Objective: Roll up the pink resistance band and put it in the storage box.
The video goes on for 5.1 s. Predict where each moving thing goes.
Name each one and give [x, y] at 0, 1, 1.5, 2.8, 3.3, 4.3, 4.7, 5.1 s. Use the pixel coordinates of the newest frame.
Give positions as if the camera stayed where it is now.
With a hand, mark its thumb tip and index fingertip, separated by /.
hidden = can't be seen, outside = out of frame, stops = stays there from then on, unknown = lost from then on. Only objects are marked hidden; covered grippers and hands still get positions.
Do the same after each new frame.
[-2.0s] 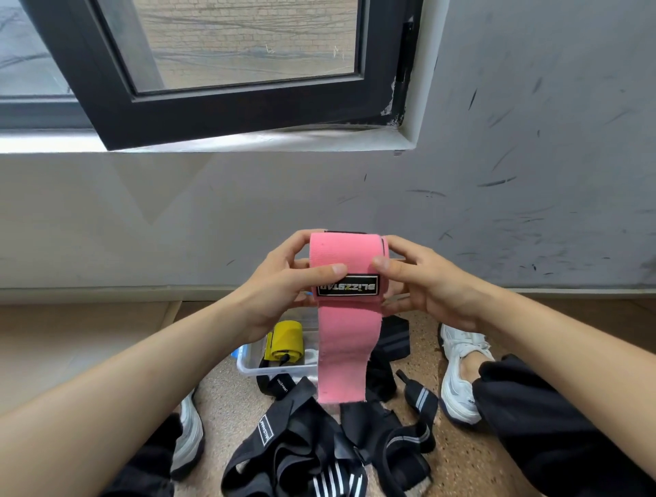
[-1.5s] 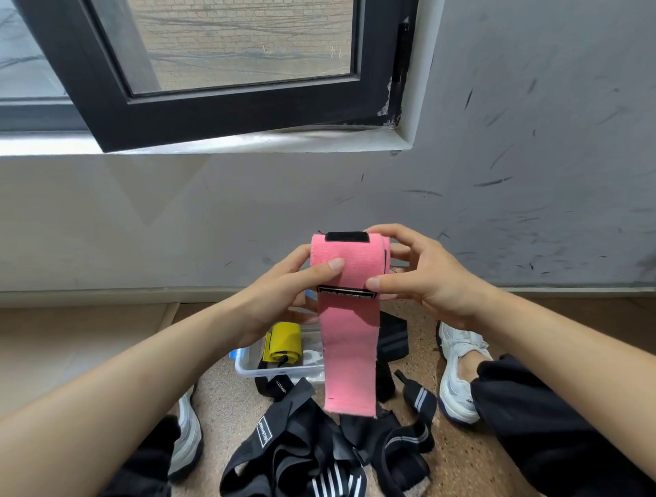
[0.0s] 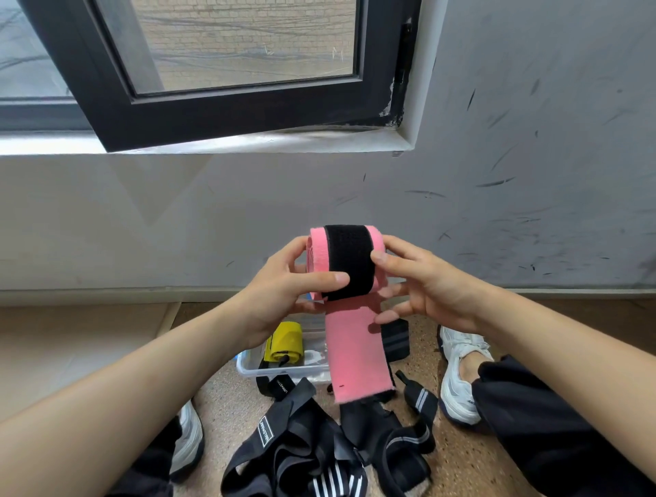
pink resistance band: [346, 263] [348, 263] [358, 259] [339, 268] [345, 276] [325, 259] [312, 304] [308, 328]
left hand: [346, 283]/[340, 246] [347, 278]/[340, 248] [351, 291]/[339, 237] [356, 305]/[325, 237] [346, 317]/[335, 238] [310, 271]/[302, 253] [296, 315]/[297, 302] [301, 335]/[300, 323]
right hand: [367, 258]/[353, 243] [373, 256]/[357, 235] [377, 254]/[367, 236] [347, 282]/[363, 278] [349, 279]/[350, 250] [347, 263]/[346, 253] [324, 310]/[325, 304] [311, 335]/[321, 326]

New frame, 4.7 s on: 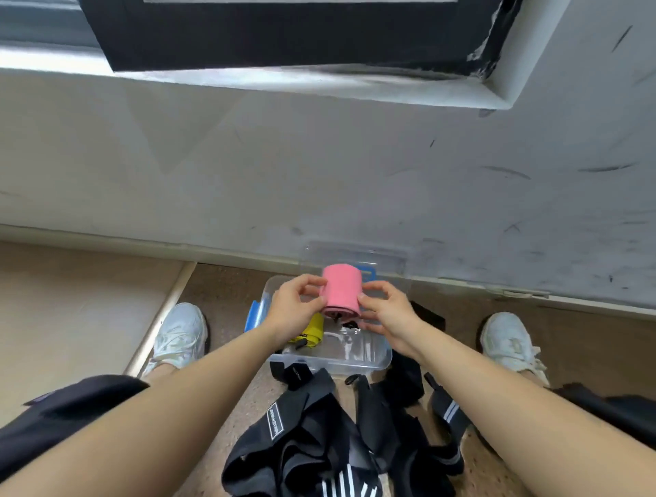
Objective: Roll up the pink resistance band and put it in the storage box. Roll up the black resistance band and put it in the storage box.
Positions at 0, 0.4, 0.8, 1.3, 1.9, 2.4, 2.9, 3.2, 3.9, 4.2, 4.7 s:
pink resistance band: [341, 288] [332, 311] [330, 319] [322, 319] stops
black grey-striped band with white logo: [443, 441] [443, 441] [443, 441] [443, 441] [443, 441] [443, 441] [424, 471] [394, 435] [401, 392] [370, 439] outside
left hand: [325, 302]/[328, 286] [324, 321]/[324, 306] [318, 335]/[317, 320] [316, 344]/[316, 323] [314, 346]/[313, 328] [345, 367]/[343, 354] [336, 370]/[343, 356] [380, 406]/[380, 375] [331, 419]/[331, 427] [290, 409]/[280, 413] [305, 496]/[309, 486]
right hand: [357, 300]/[359, 291] [335, 321]/[347, 312] [333, 328]/[339, 308] [346, 337]/[321, 323] [348, 337]/[337, 326] [427, 359]/[429, 349] [434, 470]/[431, 456] [408, 411]/[421, 412] [443, 346]/[454, 351] [443, 422]/[459, 420] [347, 496]/[335, 437]

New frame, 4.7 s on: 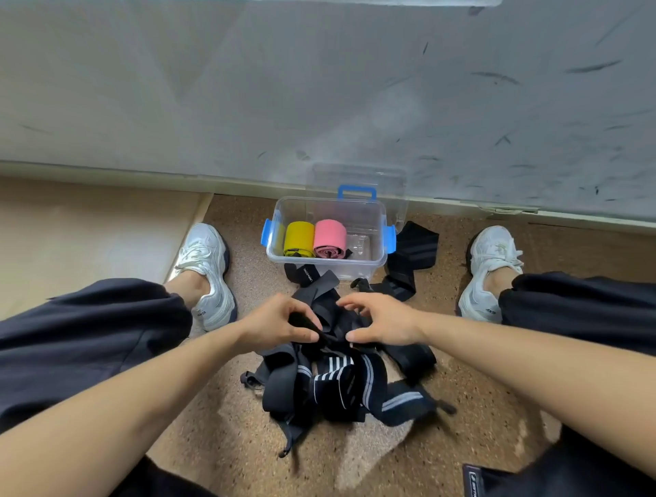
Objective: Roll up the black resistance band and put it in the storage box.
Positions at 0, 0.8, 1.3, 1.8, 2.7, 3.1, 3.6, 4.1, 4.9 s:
black grey-striped band with white logo: [369, 374] [362, 379] [363, 374] [371, 351] [396, 330] [396, 325] [415, 337] [403, 349] [436, 318]
black grey-striped band with yellow logo: [303, 371] [303, 371] [303, 371] [303, 371] [303, 371] [303, 371] [303, 371] [291, 399] [332, 289]
plain black band with white rectangular label: [282, 364] [282, 364] [282, 364] [289, 320] [281, 307] [251, 291] [265, 364] stops
left hand: [316, 337]/[318, 332] [318, 311]/[317, 312] [318, 325]/[321, 318] [298, 313]/[297, 297] [272, 310]/[269, 307] [238, 284]/[239, 282] [302, 357]/[318, 332] [292, 402]/[307, 370] [325, 298]/[326, 274]
right hand: [347, 338]/[338, 305] [340, 336]/[340, 340] [335, 331]/[331, 300] [354, 325]/[356, 319] [383, 304]/[381, 296] [387, 296]/[383, 291] [407, 313]/[399, 308] [390, 325]/[382, 321] [428, 277]/[418, 282]

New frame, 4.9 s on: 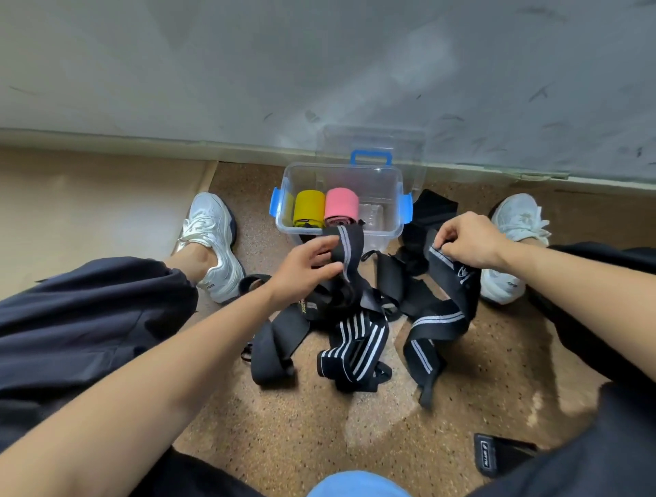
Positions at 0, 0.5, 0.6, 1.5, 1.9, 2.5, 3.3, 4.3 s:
black grey-striped band with white logo: [456, 292] [416, 290] [416, 287] [397, 314] [372, 312] [380, 310] [324, 311] [363, 290]
black grey-striped band with yellow logo: [344, 261] [338, 270] [338, 270] [308, 229] [264, 244] [252, 241] [267, 229] [272, 238]
left hand: [339, 271]/[338, 245] [293, 315]/[305, 301] [298, 307]/[299, 303] [288, 227]/[294, 228] [253, 258]/[262, 258] [239, 248]/[240, 246] [245, 234]/[269, 232] [257, 237]/[261, 231]
right hand: [448, 249]/[437, 254] [411, 258]/[402, 257] [408, 259]/[402, 255] [356, 278]/[350, 249] [330, 284]/[341, 261] [358, 275]/[361, 275] [285, 280]/[275, 262] [337, 254]/[335, 250]

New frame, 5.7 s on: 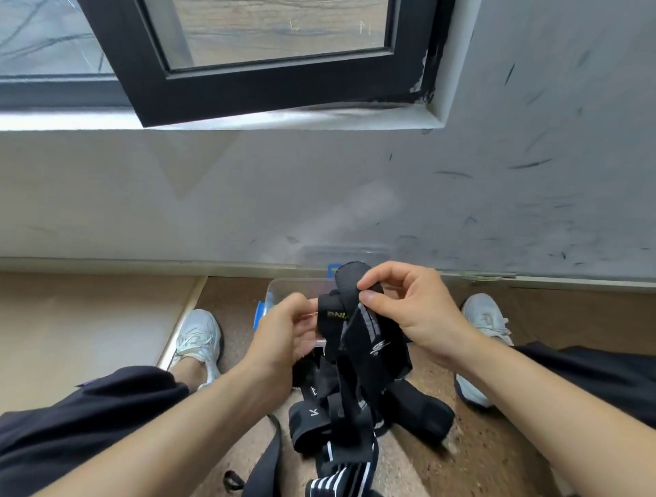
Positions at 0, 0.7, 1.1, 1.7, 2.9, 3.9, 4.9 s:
black grey-striped band with white logo: [374, 338] [375, 362] [361, 355] [354, 349] [358, 275] [383, 274] [443, 324]
black grey-striped band with yellow logo: [331, 310] [317, 303] [316, 306] [314, 300] [330, 229] [346, 242] [340, 298]
left hand: [318, 309]/[336, 312] [308, 307]/[304, 302] [332, 311]/[329, 307] [341, 314]/[328, 302] [352, 210]/[352, 216] [353, 226]/[322, 246] [335, 298]/[337, 296]
right hand: [356, 295]/[358, 290] [369, 312]/[359, 305] [360, 306]/[345, 298] [352, 298]/[352, 258] [356, 235]/[362, 213] [379, 223]/[375, 211] [426, 297]/[415, 289]

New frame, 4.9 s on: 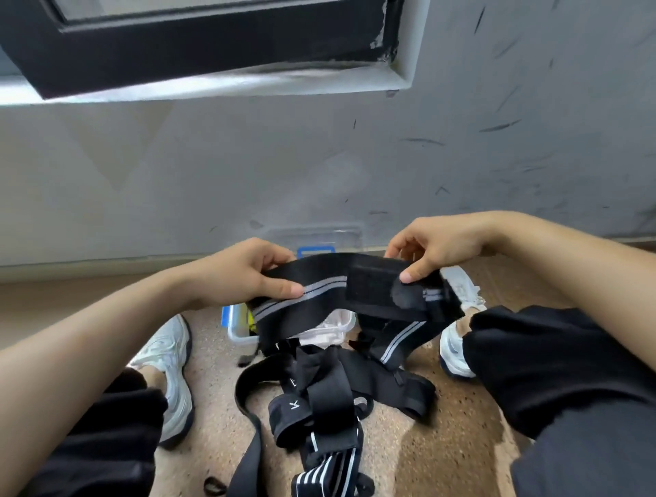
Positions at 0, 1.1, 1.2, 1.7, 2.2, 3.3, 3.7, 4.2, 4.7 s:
black grey-striped band with white logo: [420, 307] [380, 352] stops
black grey-striped band with yellow logo: [308, 292] [336, 237] [339, 236] [331, 227] [329, 210] [332, 219] [326, 225] [328, 233] [315, 230]
left hand: [300, 294]/[303, 291] [306, 216]/[305, 179] [306, 216]/[308, 191] [311, 167]/[293, 196] [321, 158]/[308, 175] [309, 182]/[317, 191] [308, 199]/[311, 187] [312, 196]/[317, 194] [298, 204]/[300, 188]
right hand: [401, 281]/[389, 273] [353, 187]/[335, 225] [355, 186]/[335, 224] [339, 198]/[336, 169] [347, 179]/[338, 173] [344, 186]/[337, 170] [337, 191]/[332, 171] [337, 195]/[328, 190] [318, 175]/[315, 193]

